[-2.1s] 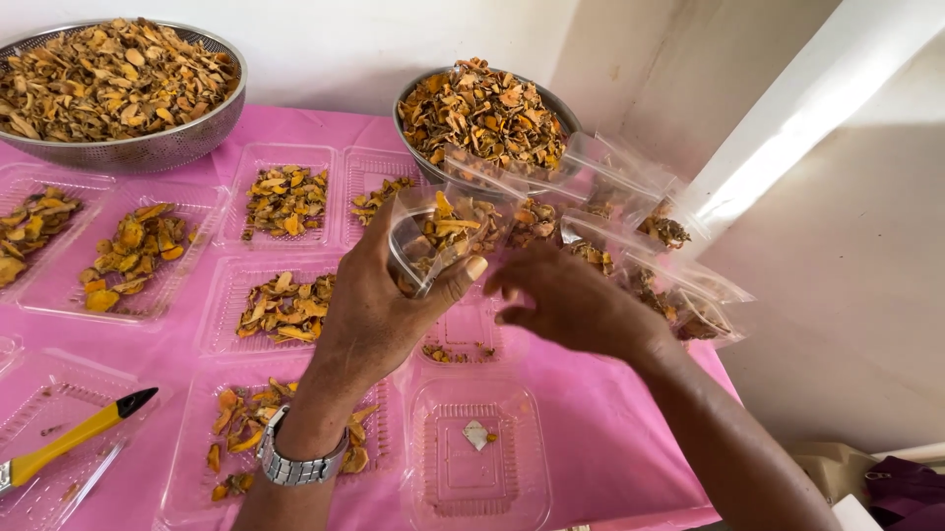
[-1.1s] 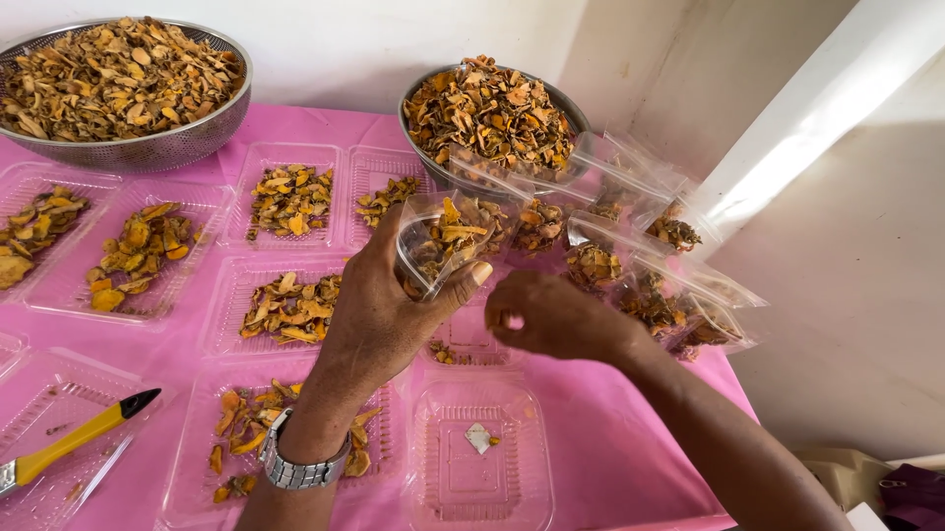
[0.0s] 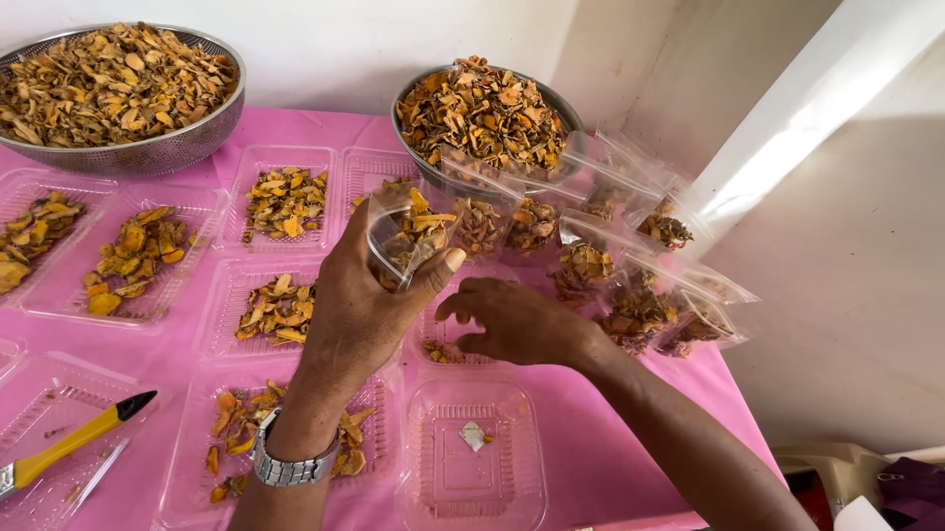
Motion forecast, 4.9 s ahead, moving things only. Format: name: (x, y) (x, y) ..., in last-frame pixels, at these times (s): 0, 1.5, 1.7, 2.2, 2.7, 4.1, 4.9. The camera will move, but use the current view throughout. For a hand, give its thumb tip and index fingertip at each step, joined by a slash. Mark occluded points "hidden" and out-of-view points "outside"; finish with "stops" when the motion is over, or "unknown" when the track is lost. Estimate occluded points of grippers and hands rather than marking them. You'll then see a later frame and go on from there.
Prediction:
clear zip bag of dried turmeric slices: (412, 236) (438, 246) (436, 258) (443, 244) (443, 243) (433, 288) (432, 267)
left hand: (458, 260)/(420, 200) (477, 274)/(448, 217) (480, 279)/(455, 221) (479, 276)/(449, 214) (481, 272)/(445, 223) (483, 312)/(453, 249) (485, 286)/(451, 248)
right hand: (455, 346)/(438, 321) (506, 200)/(506, 190) (460, 210)/(451, 205) (488, 299)/(476, 295) (468, 355)/(460, 355) (513, 219)/(502, 226) (512, 251)/(483, 221)

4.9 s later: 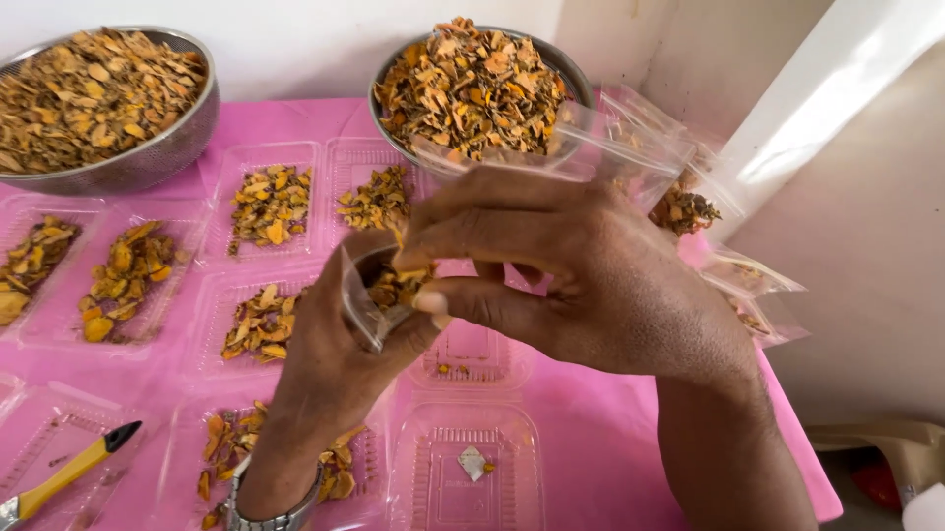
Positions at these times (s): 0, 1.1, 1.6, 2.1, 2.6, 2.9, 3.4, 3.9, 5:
clear zip bag of dried turmeric slices: (387, 289) (396, 326) (390, 353) (403, 333) (395, 314) (395, 314) (386, 312) (363, 303) (413, 285)
left hand: (447, 309)/(413, 263) (473, 370)/(466, 280) (422, 361)/(453, 279) (405, 298)/(431, 273) (380, 273)/(401, 244) (385, 275)/(389, 277) (349, 263)/(373, 257) (319, 262)/(340, 259) (271, 271)/(319, 249)
right hand: (426, 302)/(396, 261) (411, 367)/(408, 341) (437, 336)/(410, 281) (426, 292)/(445, 285) (408, 291)/(409, 246) (406, 276)/(412, 279) (405, 272)/(395, 264) (386, 258)/(375, 256) (470, 198)/(465, 184)

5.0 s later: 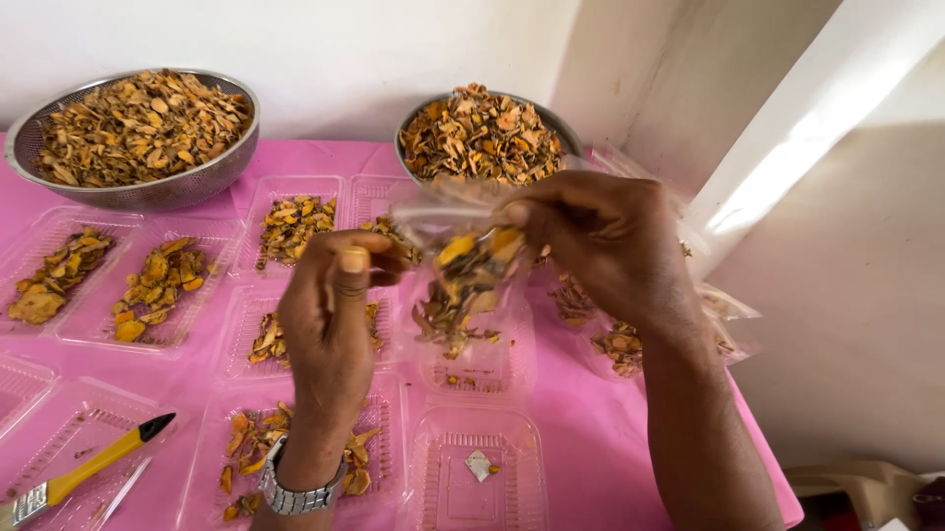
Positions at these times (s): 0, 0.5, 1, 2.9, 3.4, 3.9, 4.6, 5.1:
clear zip bag of dried turmeric slices: (461, 280) (524, 273) (589, 356) (603, 335) (614, 344) stops
small clear clamshell container with white label: (472, 406) (472, 406) (472, 406) (472, 406) (472, 406) (472, 406) (486, 413) (455, 390)
left hand: (354, 261)/(383, 250) (443, 286)/(450, 310) (497, 333)/(502, 359) unknown
right hand: (510, 215)/(505, 204) (615, 213)/(605, 224) (735, 343)/(704, 351) (642, 318)/(640, 291) (701, 411)/(716, 375) (534, 471)/(539, 429) (567, 525)/(573, 467) (560, 483)/(551, 444)

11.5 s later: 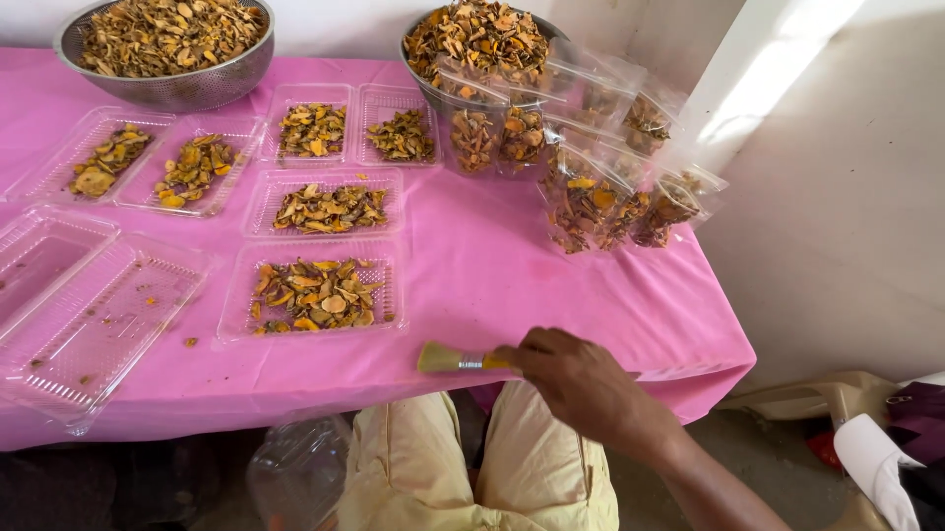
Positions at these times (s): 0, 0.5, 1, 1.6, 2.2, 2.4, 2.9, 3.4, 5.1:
small clear clamshell container with white label: hidden (386, 460) (195, 494) (497, 285) (500, 259) stops
yellow-handled paintbrush: (495, 361) (493, 385) (502, 444) (656, 409) (618, 429) (618, 441) (488, 491) (466, 487) (364, 434)
large clear rectangular clamshell container: (66, 302) (66, 302) (66, 302) (66, 302) (66, 302) (66, 302) (66, 302) (48, 322) outside
right hand: (521, 371)/(495, 359) (529, 409)/(493, 381) (497, 459)/(492, 440) (629, 424)/(629, 401) (593, 440)/(601, 432) (587, 448)/(596, 430) (467, 505)/(471, 486) (452, 502)/(454, 479) (394, 462)/(377, 421)

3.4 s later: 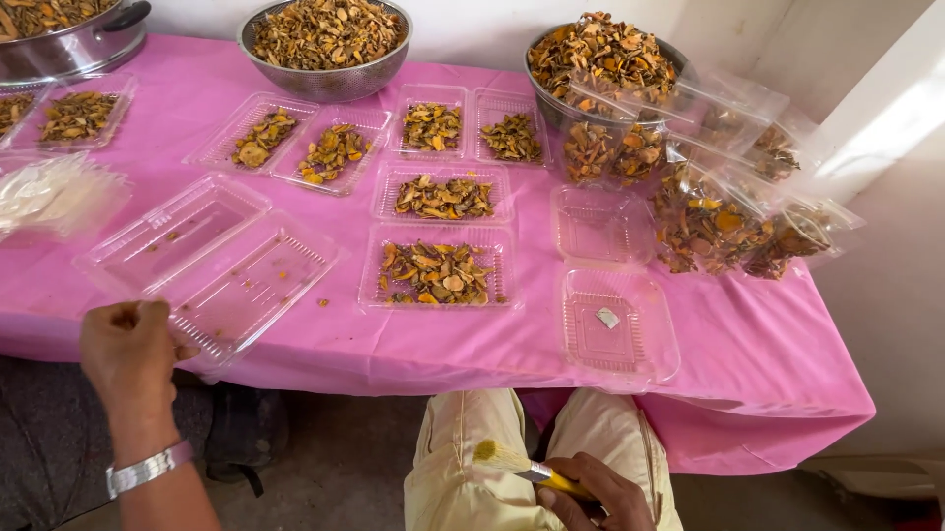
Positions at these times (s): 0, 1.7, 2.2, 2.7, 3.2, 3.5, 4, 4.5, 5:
yellow-handled paintbrush: (552, 478) (469, 407) (348, 302) (337, 399) (344, 324) (356, 399) (482, 428) (496, 456) (514, 491)
large clear rectangular clamshell container: (211, 265) (107, 409) (209, 461) (246, 451) (252, 449) (255, 449) (132, 433) (228, 265) (250, 264)
left hand: (161, 307)/(171, 320) (19, 483)/(60, 470) (189, 504)/(193, 515) (230, 505)/(220, 499) (238, 506)/(229, 498) (237, 515)/(232, 502) (66, 498)/(56, 473) (165, 297)/(175, 323) outside
right hand: (539, 489)/(539, 469) (495, 438)/(481, 398) (391, 344)/(365, 308) (386, 420)/(348, 387) (393, 362)/(361, 326) (393, 430)/(368, 390) (509, 456)/(486, 419) (522, 484)/(504, 446) (535, 510)/(518, 479)

